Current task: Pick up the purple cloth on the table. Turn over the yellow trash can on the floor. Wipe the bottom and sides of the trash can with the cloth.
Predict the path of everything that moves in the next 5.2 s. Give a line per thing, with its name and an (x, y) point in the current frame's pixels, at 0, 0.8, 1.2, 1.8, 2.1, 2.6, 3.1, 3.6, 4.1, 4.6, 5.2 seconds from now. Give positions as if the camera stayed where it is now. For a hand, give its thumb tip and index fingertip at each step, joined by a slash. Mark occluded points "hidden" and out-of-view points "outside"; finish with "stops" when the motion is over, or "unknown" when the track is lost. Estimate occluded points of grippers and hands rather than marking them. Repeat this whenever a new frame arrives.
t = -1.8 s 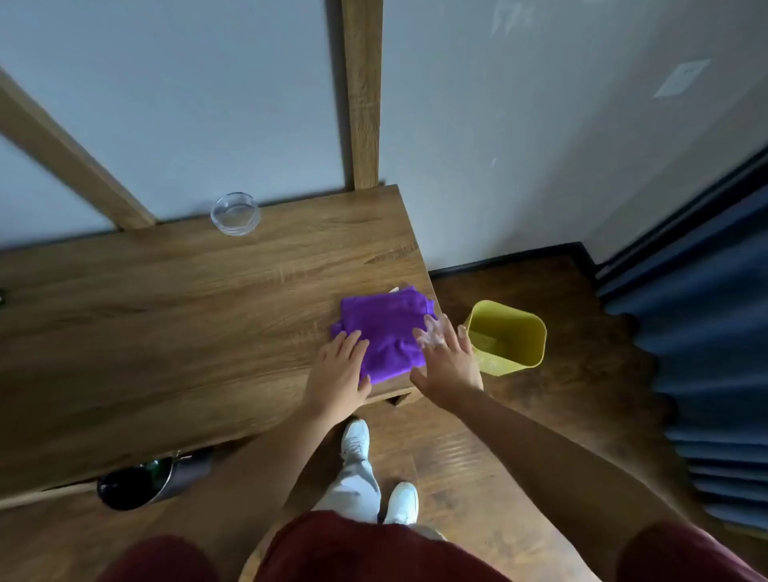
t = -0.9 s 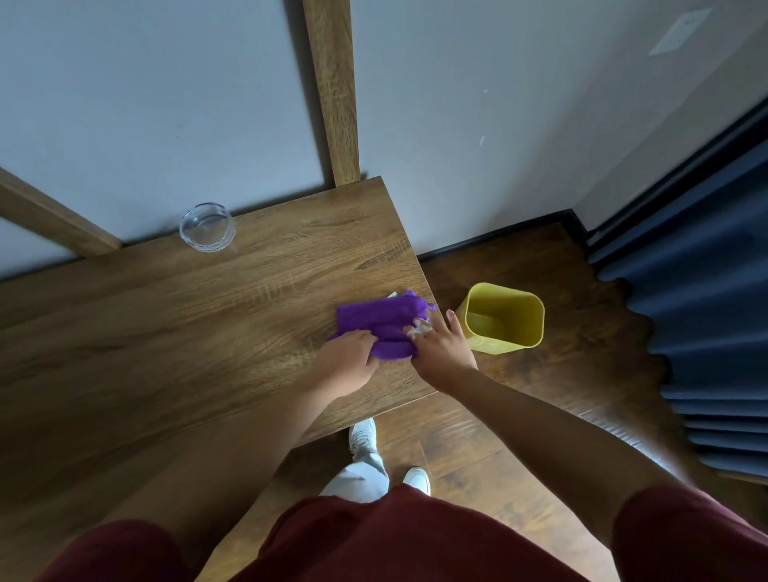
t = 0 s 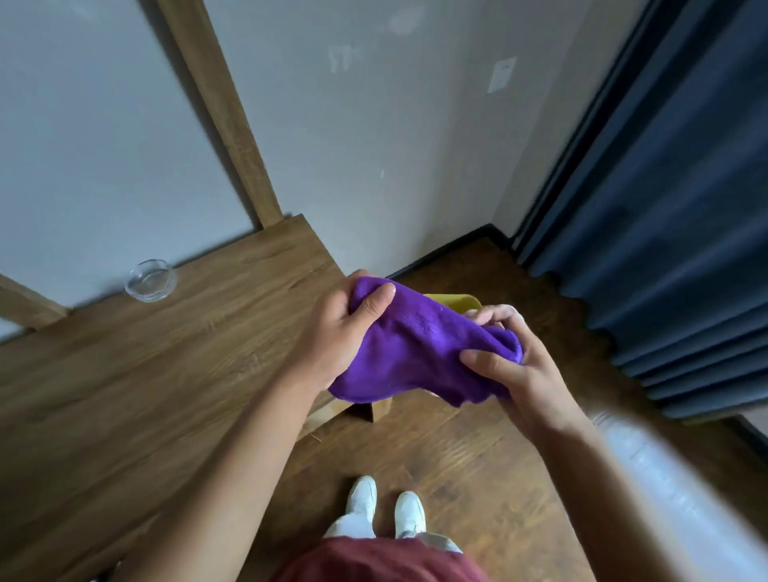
purple cloth: (420, 346) (569, 412) (587, 405) (513, 379) (498, 377) (501, 372) (508, 384) (516, 388) (477, 366) (471, 371) (480, 370)
yellow trash can: (454, 304) (454, 304) (454, 304) (454, 304) (454, 304) (446, 328) (449, 353) (460, 372) (465, 377) stops
left hand: (389, 286)/(388, 304) (593, 371)/(585, 362) (595, 359)/(585, 355) (509, 354)/(506, 351) (490, 355)/(491, 351) (450, 350)/(447, 339) (454, 337)/(448, 341) (454, 355)/(450, 355) (456, 368)/(455, 354) stops
right hand: (462, 363)/(472, 328) (622, 455)/(649, 399) (640, 408)/(645, 394) (539, 377)/(540, 374) (518, 375)/(520, 370) (515, 377)/(518, 373) (523, 387)/(525, 383) (531, 388)/(532, 383) (480, 369)/(483, 364) (460, 378)/(465, 359) (466, 380)/(461, 371)

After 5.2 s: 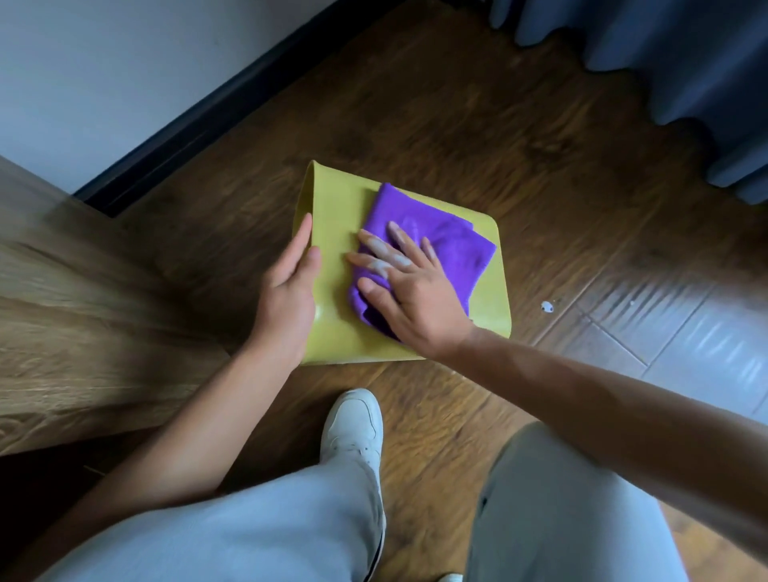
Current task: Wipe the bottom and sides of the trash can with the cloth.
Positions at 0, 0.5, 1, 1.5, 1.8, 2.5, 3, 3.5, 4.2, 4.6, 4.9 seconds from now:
purple cloth: (422, 246) (482, 254) (438, 240) (489, 248) (479, 239) (479, 285) (500, 308) (563, 338) (573, 333) (471, 257) (514, 255)
yellow trash can: (390, 270) (397, 271) (401, 267) (403, 275) (407, 275) (403, 272) (413, 247) (444, 270) (436, 294) (432, 300) (443, 288)
left hand: (316, 250)/(315, 219) (328, 261)/(323, 223) (348, 243)/(336, 212) (352, 251)/(347, 221) (343, 252)/(342, 226) (377, 287)/(349, 217) (408, 283)/(438, 267) (441, 294)/(466, 228) (441, 265)/(452, 187) (419, 239)/(416, 185) (398, 229)/(396, 180)
right hand: (364, 278)/(353, 254) (464, 262)/(486, 232) (404, 269)/(417, 229) (495, 253)/(503, 230) (454, 270)/(462, 247) (487, 284)/(494, 252) (494, 317)/(506, 283) (569, 320)/(578, 295) (588, 299)/(589, 281) (477, 272)/(483, 228) (477, 265)/(484, 228)

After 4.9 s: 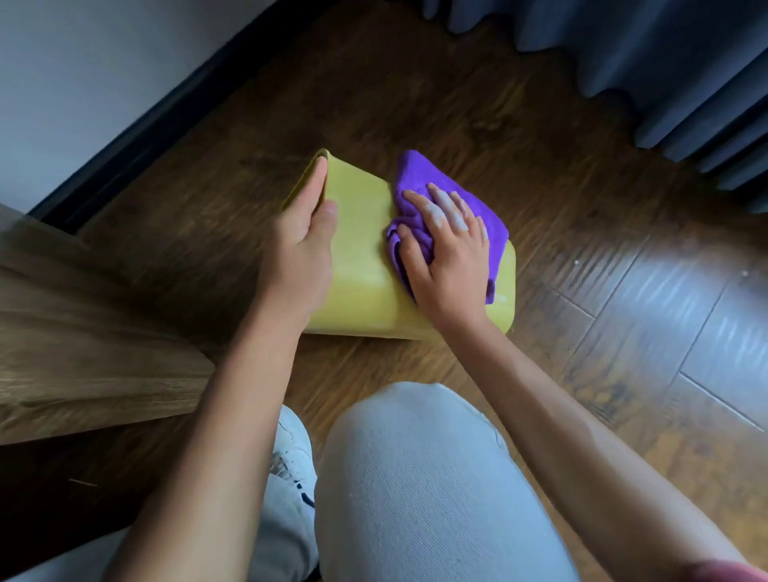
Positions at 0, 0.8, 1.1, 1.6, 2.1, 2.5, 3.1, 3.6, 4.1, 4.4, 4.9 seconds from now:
purple cloth: (438, 216) (449, 201) (526, 263) (451, 209) (543, 242) (527, 243) (513, 254) (507, 270) (508, 236) (433, 188) (466, 277)
yellow trash can: (382, 254) (378, 244) (388, 243) (389, 243) (409, 247) (403, 226) (391, 254) (376, 259) (379, 258) (377, 258) (361, 246)
left hand: (325, 199)/(320, 157) (328, 190)/(320, 149) (331, 187)/(320, 147) (331, 183)/(324, 143) (362, 205)/(341, 169) (400, 267)/(389, 176) (417, 254)/(400, 164) (389, 224)/(387, 146) (364, 261)/(361, 195) (364, 256)/(370, 204) (345, 233)/(346, 193)
right hand: (405, 228)/(411, 196) (416, 222)/(429, 198) (528, 248)/(533, 251) (419, 241)/(437, 224) (543, 234)/(555, 231) (517, 246)/(534, 238) (514, 256)/(528, 248) (508, 267)/(520, 260) (516, 219)/(515, 214) (396, 213)/(419, 178) (464, 276)/(468, 267)

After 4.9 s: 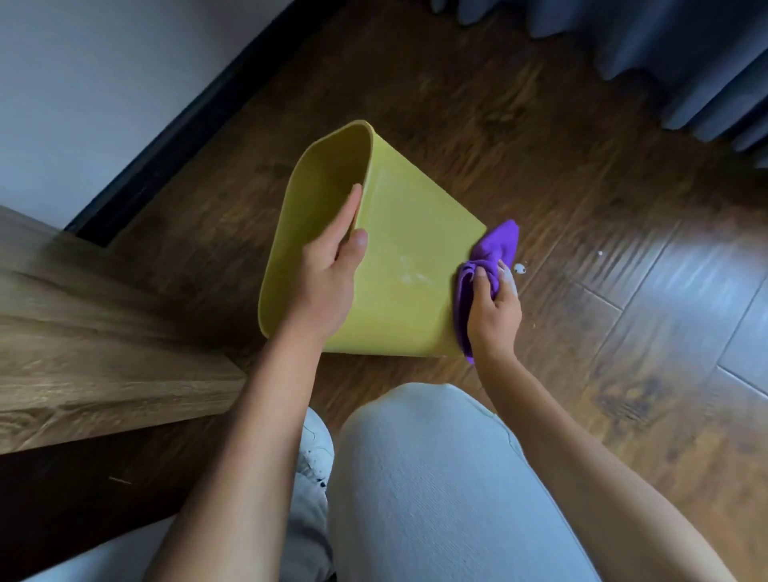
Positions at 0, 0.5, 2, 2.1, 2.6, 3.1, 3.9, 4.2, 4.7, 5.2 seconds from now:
purple cloth: (482, 274) (443, 223) (481, 292) (488, 299) (510, 305) (531, 306) (559, 283) (536, 214) (427, 179) (528, 245)
yellow trash can: (372, 246) (371, 235) (380, 231) (386, 230) (403, 227) (414, 252) (429, 258) (418, 260) (419, 282) (409, 254)
left hand: (355, 234)/(355, 194) (350, 185)/(353, 158) (389, 204)/(370, 157) (394, 217)/(371, 162) (377, 293)/(371, 273) (428, 195)/(433, 170) (383, 201)/(396, 157) (385, 205)/(390, 161) (354, 190)/(359, 160) (352, 202)/(358, 168)
right hand: (479, 272)/(484, 263) (415, 246)/(426, 227) (470, 315)/(474, 297) (480, 315)/(483, 301) (511, 305)/(515, 291) (536, 304)/(539, 287) (557, 288)/(566, 269) (536, 215)/(547, 192) (392, 219)/(401, 188) (496, 259)/(504, 247)

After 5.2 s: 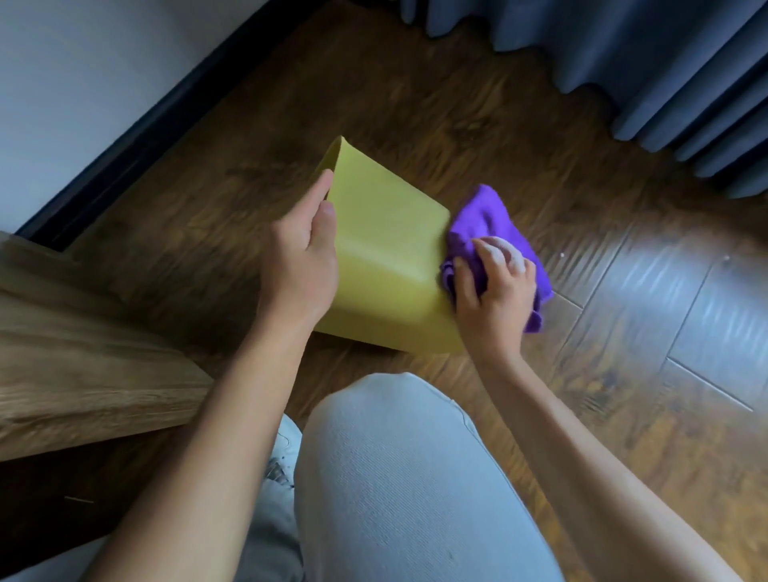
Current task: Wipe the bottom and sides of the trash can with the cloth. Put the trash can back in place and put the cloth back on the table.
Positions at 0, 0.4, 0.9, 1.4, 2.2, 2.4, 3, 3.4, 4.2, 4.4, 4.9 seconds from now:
purple cloth: (492, 246) (478, 233) (466, 231) (522, 266) (509, 211) (519, 218) (521, 255) (520, 190) (407, 183) (389, 111) hidden
yellow trash can: (378, 254) (391, 251) (391, 249) (404, 242) (418, 247) (430, 243) (415, 246) (371, 206) (284, 211) (270, 206) (270, 206)
left hand: (321, 203)/(327, 171) (327, 211)/(333, 180) (342, 193)/(342, 161) (366, 203)/(365, 139) (449, 217)/(456, 156) (387, 180)/(396, 160) (306, 240)/(301, 200) (254, 207)/(237, 154) (199, 259)/(154, 217) (182, 208)/(145, 175) unknown
right hand: (462, 259)/(471, 247) (471, 221)/(470, 233) (459, 234)/(482, 213) (523, 239)/(535, 223) (470, 124)/(480, 104) (479, 123)/(488, 112) (476, 191)/(498, 122) (498, 127)/(475, 78) (364, 133)/(356, 108) (367, 88)/(368, 40) unknown

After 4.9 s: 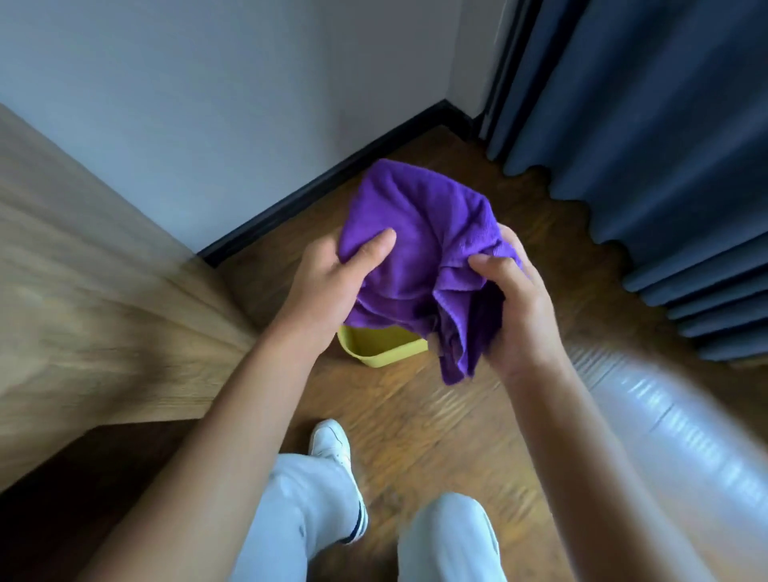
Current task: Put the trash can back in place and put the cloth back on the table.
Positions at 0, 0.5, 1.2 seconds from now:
purple cloth: (426, 258) hidden outside

